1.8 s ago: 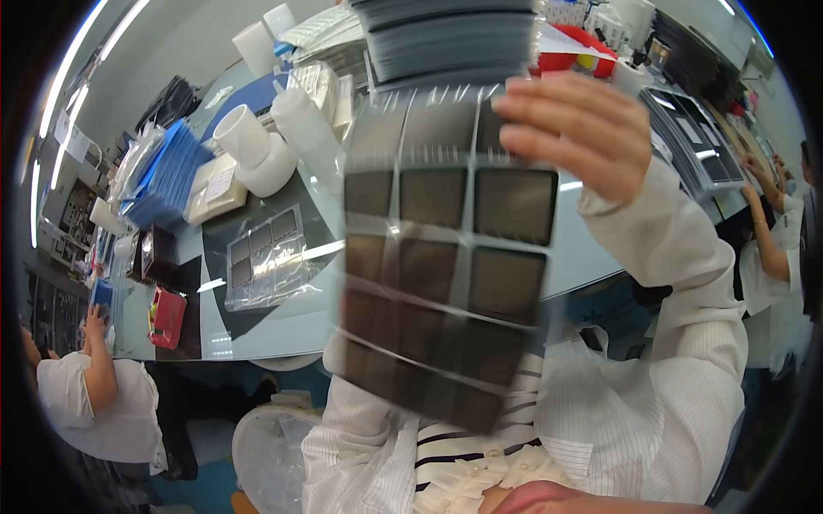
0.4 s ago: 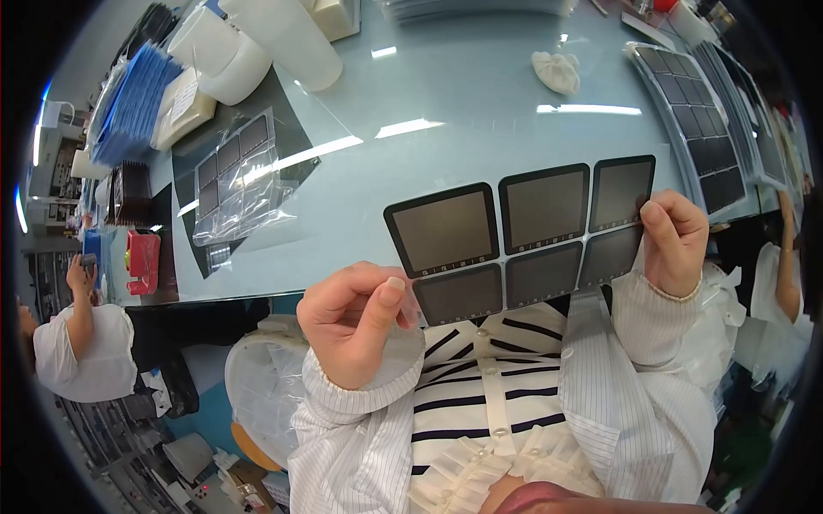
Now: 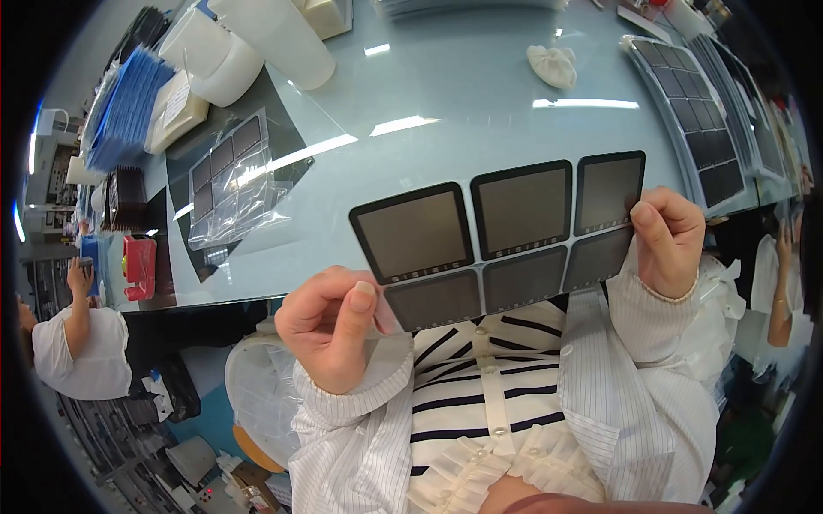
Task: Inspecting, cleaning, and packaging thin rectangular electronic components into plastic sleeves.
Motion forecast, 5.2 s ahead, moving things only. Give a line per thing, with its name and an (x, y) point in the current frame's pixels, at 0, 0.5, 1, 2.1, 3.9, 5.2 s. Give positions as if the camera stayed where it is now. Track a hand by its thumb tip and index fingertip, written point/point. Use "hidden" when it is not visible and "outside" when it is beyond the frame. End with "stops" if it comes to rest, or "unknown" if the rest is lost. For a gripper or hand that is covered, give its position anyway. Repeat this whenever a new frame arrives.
clear sheet with a grid of dark panels: (521, 263) (478, 282) (447, 287) (428, 312) (419, 277) (451, 232)
dark rectangular panel: (608, 193) (578, 213) (547, 223) (504, 256) (482, 253) hidden
left hand: (364, 288)/(379, 291) (311, 294)/(325, 292) (287, 291)/(301, 288) (296, 268)/(307, 286) (384, 281)/(339, 267) (235, 292)/(241, 286)
right hand: (637, 208)/(631, 218) (613, 233)/(612, 251) (589, 251)/(587, 254) (554, 208)/(535, 246) (519, 210)/(520, 231) (531, 188)/(519, 165)

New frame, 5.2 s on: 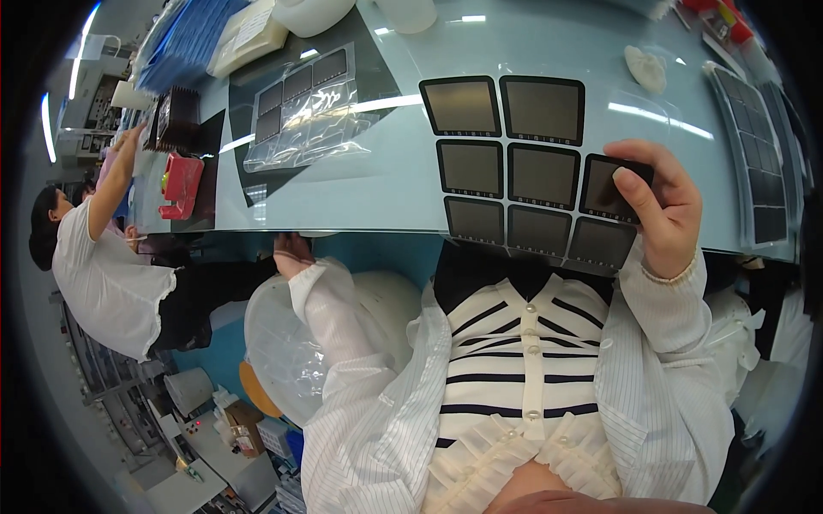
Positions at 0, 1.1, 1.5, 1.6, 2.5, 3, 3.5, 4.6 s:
clear sheet with a grid of dark panels: (540, 199) (600, 212) (594, 218) (587, 218) (547, 198) (555, 190) (558, 193) (611, 203)
left hand: (274, 230)/(281, 226) (483, 246)/(483, 224) (469, 250)/(465, 230) (456, 251)/(452, 231) (379, 240)/(382, 207) (381, 241)/(380, 226) (388, 238)/(386, 219) (435, 286)/(414, 184)
right hand: (624, 174)/(615, 150) (725, 159)/(687, 144) (710, 167)/(686, 166) (706, 168)/(685, 166) (695, 132)/(674, 120) (711, 111)/(693, 93) (715, 113)/(697, 95) (752, 145)/(736, 113)

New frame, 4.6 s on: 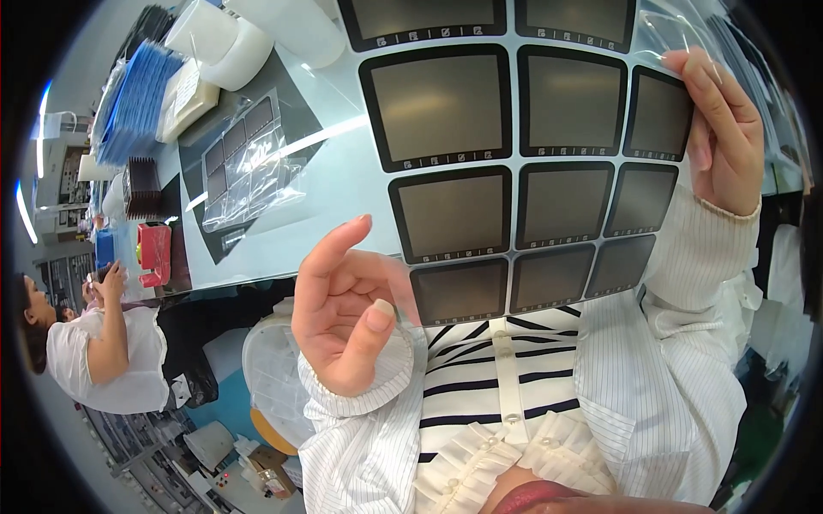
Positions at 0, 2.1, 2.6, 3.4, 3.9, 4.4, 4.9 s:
clear sheet with a grid of dark panels: (553, 186) (430, 57) (526, 59) (584, 71) (567, 96) (459, 158) (531, 80)
dark rectangular panel: (459, 292) (348, 246) (421, 228) (482, 236) (493, 276) (485, 260) (477, 243)
left hand: (384, 309)/(348, 213) (306, 278)/(273, 220) (368, 271)/(341, 207) (436, 284)/(421, 227) (462, 310)/(482, 298) (405, 348)/(435, 332) (453, 284)/(460, 277)

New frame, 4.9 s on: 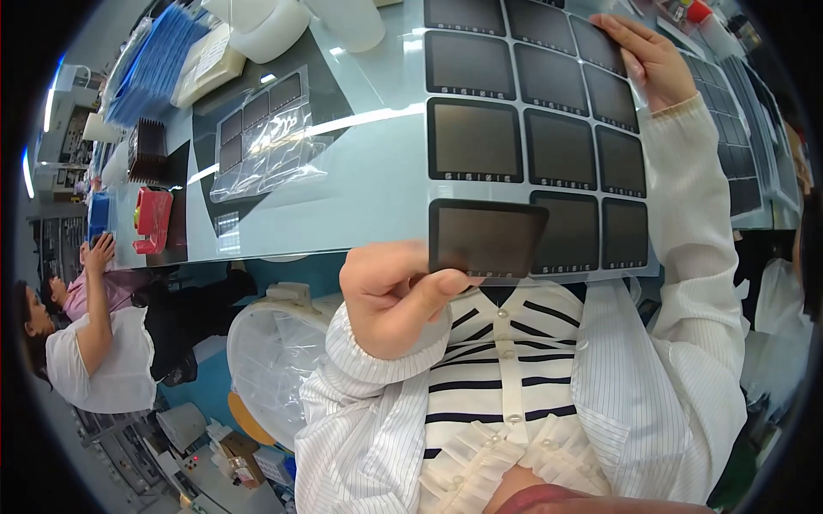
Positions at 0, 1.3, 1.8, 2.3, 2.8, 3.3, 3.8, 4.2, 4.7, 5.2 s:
clear sheet with a grid of dark panels: (550, 96) (556, 113) (553, 117) (562, 101) (610, 109) (608, 122) (617, 74) (591, 85) (519, 164) (514, 177)
dark rectangular panel: (486, 239) (473, 230) (473, 230) (476, 249) (476, 258) (463, 263) (459, 141) (446, 202) (432, 282) (430, 315)
left hand: (460, 275)/(466, 270) (441, 257)/(427, 300) (438, 254)/(429, 296) (445, 280)/(454, 282) (462, 286)/(488, 240) (487, 273)/(490, 243) (356, 221)/(404, 247) (352, 212)/(390, 220) (397, 230)/(394, 178) (391, 261)/(385, 200)
right hand: (619, 26)/(600, 16) (627, 40)/(605, 33) (618, 48)/(600, 43) (685, 41)/(684, 46) (739, 77)/(720, 66) unknown

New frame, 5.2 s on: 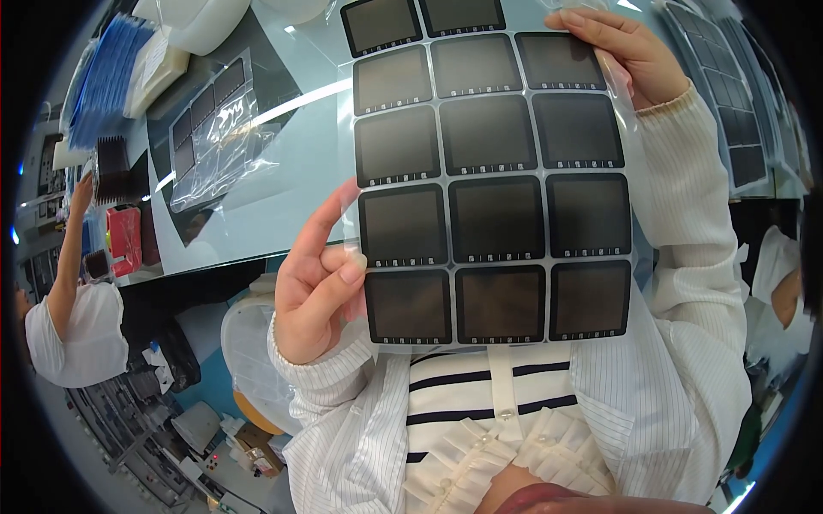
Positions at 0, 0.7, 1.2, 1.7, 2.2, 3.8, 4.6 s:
clear sheet with a grid of dark panels: (489, 148) (474, 177) (469, 178) (469, 179) (460, 151) (460, 130) (460, 130)
crinkled clear sheet with a few panels: (215, 134) (215, 134) (215, 134) (215, 134) (215, 134) (215, 134) (227, 262)
dark rectangular panel: (409, 306) (409, 333) (412, 320) (415, 316) (419, 276) (418, 258) (418, 258)
dark rectangular panel: (184, 157) (184, 157) (184, 157) (184, 157) (184, 157) (184, 157) (138, 241)
left hand: (351, 265)/(341, 189) (358, 302)/(337, 205) (366, 300)/(341, 203) (369, 301)/(345, 204) (370, 240)/(319, 131) (185, 198)/(165, 205) (141, 336)/(98, 295)
right hand: (649, 50)/(627, 55) (571, 37)/(541, 43) (557, 43)/(539, 51) (557, 46)/(539, 51) (513, 54)/(508, 7) (530, 43)/(528, 21) (466, 107)/(433, 72)

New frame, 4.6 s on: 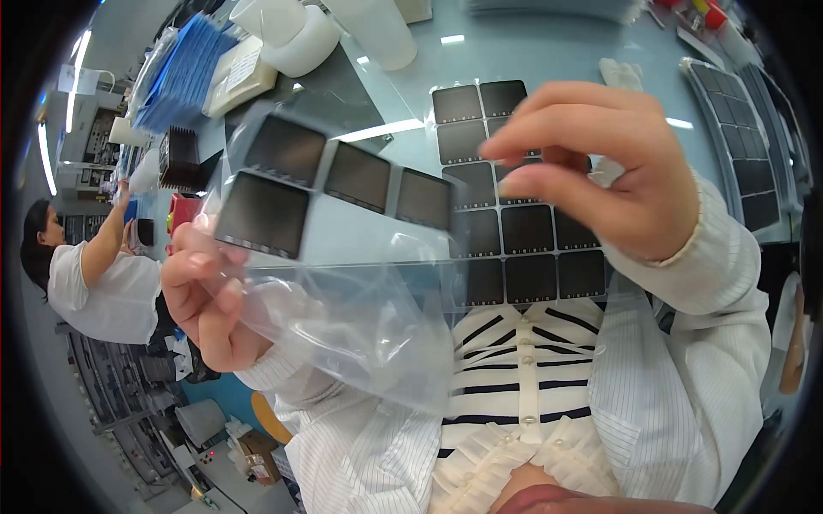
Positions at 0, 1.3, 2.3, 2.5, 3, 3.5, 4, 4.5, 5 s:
crinkled clear sheet with a few panels: (341, 251) (433, 372) (285, 123) (295, 141) (302, 144) stops
dark rectangular panel: (264, 215) (446, 315) (573, 79) (558, 102) (548, 90) (549, 90) (583, 72) stops
crumpled white cloth: (620, 75) (620, 75) (620, 75) (620, 75) (620, 75) (620, 75) (620, 75) (613, 78) (567, 84)
left hand: (231, 298)/(201, 250) (417, 354)/(436, 405) (220, 135)/(224, 114) (248, 164)/(244, 157) (372, 178)/(372, 163) (440, 188)/(449, 151) (436, 171)/(448, 131) (442, 141)/(451, 102) (440, 169)/(448, 130)
right hand: (538, 167)/(520, 141) (477, 307)/(438, 300) (594, 89)/(586, 77) (584, 113)/(572, 97) (573, 112)/(560, 95) (578, 115)/(558, 97) (612, 66)/(631, 43) (605, 78)/(606, 59) (555, 109)/(555, 90)

